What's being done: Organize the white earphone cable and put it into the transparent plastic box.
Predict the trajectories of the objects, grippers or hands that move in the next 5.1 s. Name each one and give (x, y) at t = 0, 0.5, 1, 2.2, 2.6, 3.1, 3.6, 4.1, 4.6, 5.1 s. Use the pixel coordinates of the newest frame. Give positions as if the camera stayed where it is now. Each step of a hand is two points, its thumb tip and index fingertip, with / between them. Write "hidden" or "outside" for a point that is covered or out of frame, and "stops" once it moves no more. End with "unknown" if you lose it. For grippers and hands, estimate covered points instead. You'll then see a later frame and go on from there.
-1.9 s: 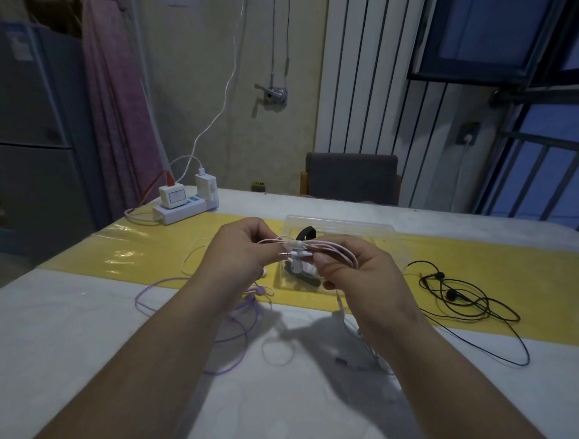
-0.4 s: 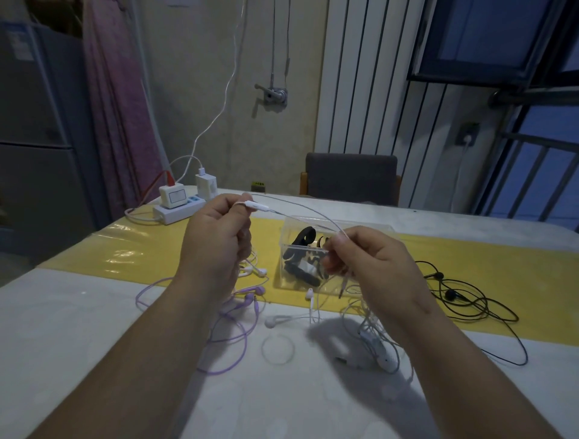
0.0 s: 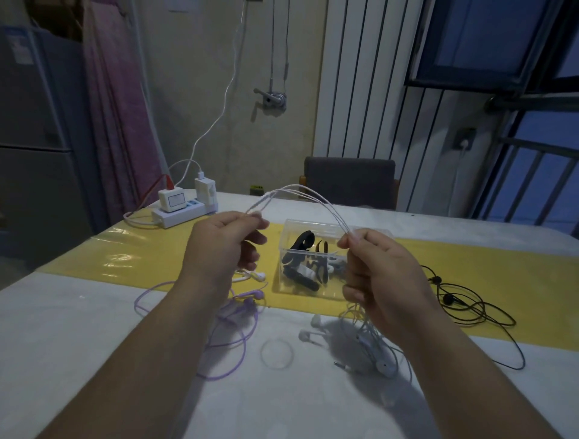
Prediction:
white wired earphones: (321, 203) (319, 225) (310, 247) (340, 243) (312, 218) (337, 228) (347, 209) (324, 192) (306, 247) (299, 261)
left hand: (256, 221)/(266, 226) (296, 237)/(296, 220) (304, 236)/(301, 250) (300, 236)/(276, 271) (278, 231)/(286, 249) (270, 247)/(274, 261) (285, 241)/(298, 257) (283, 248)/(292, 247) (282, 241)/(291, 251) (285, 235)/(292, 239)
right hand: (351, 234)/(342, 248) (338, 241)/(325, 255) (325, 247)/(311, 262) (398, 220)/(379, 222) (338, 239)/(347, 271) (417, 212)/(408, 238) (398, 213)/(391, 233) (369, 222)/(353, 228) (336, 246)/(321, 254) (300, 260)/(298, 271)

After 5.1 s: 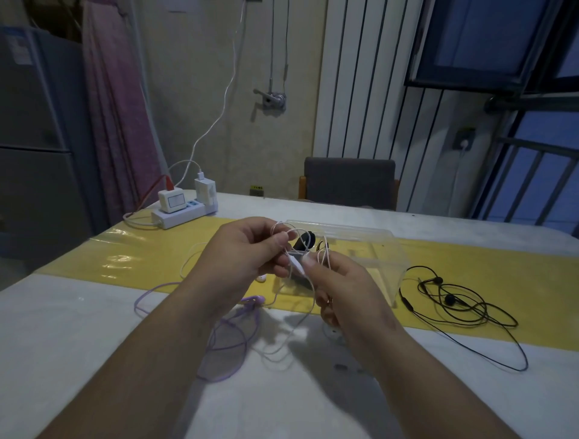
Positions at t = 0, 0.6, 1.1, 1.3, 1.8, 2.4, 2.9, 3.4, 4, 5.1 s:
white wired earphones: (300, 262) (291, 246) (280, 249) (278, 256) (288, 258) (289, 244) (280, 260) (289, 245) (299, 227) (305, 272)
left hand: (286, 237)/(293, 240) (245, 206)/(254, 206) (210, 201)/(222, 199) (208, 202)/(223, 202) (223, 207)/(235, 216) (197, 196)/(214, 224) (222, 197)/(232, 197) (233, 222)/(224, 236) (206, 195)/(229, 193) (285, 229)/(277, 262)
right hand: (302, 262)/(299, 272) (304, 265)/(298, 283) (311, 264)/(319, 287) (305, 270)/(325, 295) (333, 261)/(326, 281) (348, 243)/(350, 272) (303, 274)/(310, 299) (348, 242)/(352, 269) (358, 236)/(349, 263) (322, 251)/(321, 250)

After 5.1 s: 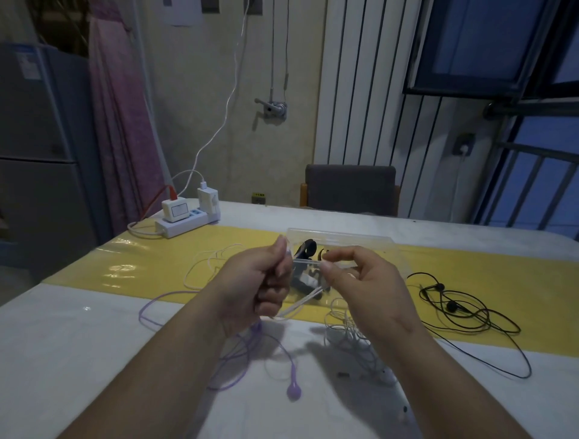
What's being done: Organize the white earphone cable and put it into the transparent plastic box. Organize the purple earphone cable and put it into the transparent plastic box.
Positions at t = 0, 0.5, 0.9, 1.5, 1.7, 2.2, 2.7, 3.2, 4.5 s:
white wired earphones: (306, 281) (315, 277) (332, 261) (295, 328) (309, 338) (323, 332) (326, 318) (322, 349) (340, 339)
purple wired earphones: (240, 349) (240, 349) (240, 349) (240, 349) (240, 349) (240, 349) (240, 349) (240, 349) (198, 357)
left hand: (286, 238)/(278, 271) (312, 257)/(290, 290) (293, 244)/(295, 254) (290, 290)/(299, 289) (304, 315)/(314, 306) (303, 317)/(341, 298) (316, 316)/(327, 308) (317, 320)/(329, 318) (220, 321)/(227, 313)
right hand: (322, 259)/(321, 258) (320, 265)/(312, 272) (359, 248)/(366, 256) (290, 338)/(311, 359) (314, 355)/(327, 361) (329, 336)/(331, 320) (308, 338)/(306, 336) (330, 337)/(320, 335) (231, 363)/(217, 317)

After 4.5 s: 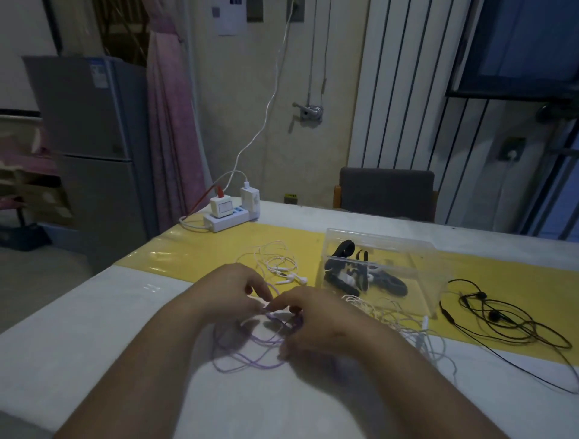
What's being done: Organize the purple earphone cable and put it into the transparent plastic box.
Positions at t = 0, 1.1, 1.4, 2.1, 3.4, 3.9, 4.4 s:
purple wired earphones: (258, 333) (277, 321) (284, 296) (284, 304) (281, 303) (278, 291) (276, 281)
left hand: (265, 309)/(271, 302) (273, 279)/(270, 279) (224, 245)/(227, 249) (214, 238)/(201, 250) (251, 242)/(259, 255) (268, 258)/(270, 269) (259, 251)/(265, 262)
right hand: (277, 346)/(264, 305) (295, 285)/(295, 289) (335, 252)/(328, 262) (331, 250)/(325, 258) (317, 261)/(310, 268) (297, 278)/(308, 263) (294, 289)/(295, 272)

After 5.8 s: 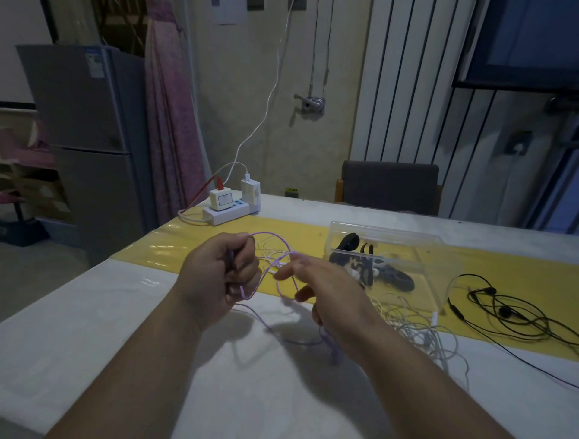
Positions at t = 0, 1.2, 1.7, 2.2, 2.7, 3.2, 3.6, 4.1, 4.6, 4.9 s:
purple wired earphones: (275, 276) (295, 303) (293, 300) (311, 314) (291, 312) (272, 324) (265, 316) (297, 299) (309, 268) (313, 268)
left hand: (248, 239)/(236, 262) (257, 290)/(278, 284) (235, 255)/(247, 234) (281, 242)/(279, 257) (216, 219)/(229, 227) (212, 220)/(223, 230) (207, 235)/(220, 229) (231, 257)/(246, 236) (308, 268)/(307, 251) (315, 276)/(313, 266)
right hand: (297, 265)/(278, 285) (348, 254)/(321, 257) (346, 254)/(310, 248) (310, 273)/(318, 260) (349, 258)/(332, 262) (323, 304)/(317, 319) (310, 311)/(309, 296) (314, 293)/(305, 298) (332, 259)/(326, 256) (324, 253)/(316, 260)

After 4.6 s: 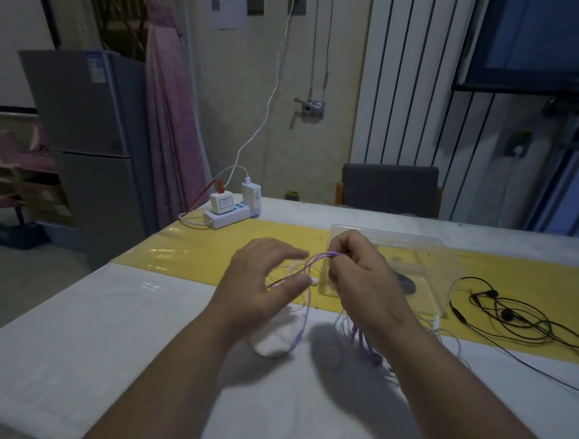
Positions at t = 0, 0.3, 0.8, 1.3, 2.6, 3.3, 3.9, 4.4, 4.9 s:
purple wired earphones: (310, 272) (315, 272) (315, 274) (335, 233) (317, 267) (294, 258) (293, 256) (284, 248) (280, 251)
left hand: (309, 272)/(308, 255) (316, 280)/(315, 270) (327, 298)/(323, 293) (276, 243)/(272, 258) (269, 251)/(279, 264) (265, 254)/(272, 250) (266, 239)/(266, 234) (268, 234)/(270, 236) (227, 230)/(226, 237)
right hand: (333, 263)/(327, 260) (325, 257)/(317, 263) (315, 260)/(308, 278) (391, 234)/(392, 245) (385, 229)/(374, 250) (333, 259)/(331, 275) (333, 247)/(317, 257) (309, 254)/(308, 263) (308, 253)/(329, 288)

